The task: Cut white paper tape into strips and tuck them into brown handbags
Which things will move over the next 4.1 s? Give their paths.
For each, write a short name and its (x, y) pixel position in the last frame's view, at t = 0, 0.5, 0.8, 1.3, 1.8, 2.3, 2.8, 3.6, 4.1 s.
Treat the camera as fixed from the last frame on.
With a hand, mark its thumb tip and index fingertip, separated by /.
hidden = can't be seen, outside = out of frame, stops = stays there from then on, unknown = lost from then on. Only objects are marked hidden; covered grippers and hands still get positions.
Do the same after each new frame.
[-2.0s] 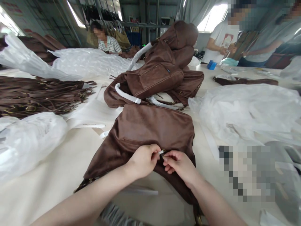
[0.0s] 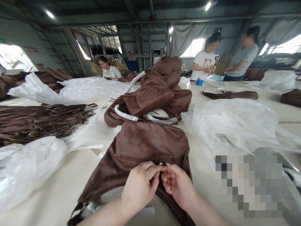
brown leather handbag: (148, 152) (148, 152) (148, 152) (153, 153) (155, 150) (148, 148) (144, 148) (139, 148) (142, 152)
left hand: (156, 173)/(165, 172) (156, 172)/(158, 162) (157, 177)/(161, 166) (156, 161)/(158, 162) (157, 162)/(157, 158) (157, 160)/(157, 161) (160, 160)/(158, 160) (143, 142)/(141, 130) (143, 144)/(142, 132)
right hand: (164, 164)/(161, 172) (159, 167)/(160, 176) (159, 170)/(160, 177) (158, 171)/(156, 171) (161, 168)/(160, 170) (166, 164)/(165, 167) (167, 162)/(168, 165) (155, 162)/(154, 164) (160, 162)/(161, 165)

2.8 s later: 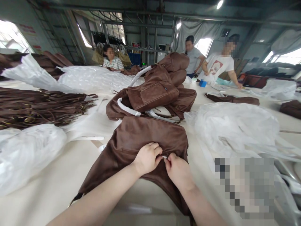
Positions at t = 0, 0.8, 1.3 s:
left hand: (161, 157)/(160, 157) (146, 138)/(144, 126) (146, 140)/(145, 128)
right hand: (168, 160)/(169, 163) (156, 159)/(155, 161) (162, 159)/(162, 162)

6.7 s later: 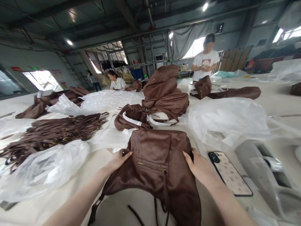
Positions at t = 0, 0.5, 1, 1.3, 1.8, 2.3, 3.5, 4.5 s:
brown leather handbag: (158, 162) (156, 150) (146, 146) stops
long white paper strip: hidden hidden hidden hidden (165, 148) (146, 161) (123, 180) (130, 182)
left hand: (132, 151)/(129, 152) (131, 147)/(131, 150) (159, 149)/(158, 136) (164, 156)/(165, 140) (166, 171)/(167, 152) (148, 143)/(154, 148) (139, 158)/(137, 166) (148, 169)/(142, 172)
right hand: (184, 154)/(189, 152) (185, 154)/(183, 146) (197, 156)/(196, 154) (207, 161)/(201, 160) (186, 166)/(181, 165) (173, 169)/(178, 179) (164, 152)/(167, 151) (167, 146)/(170, 146)

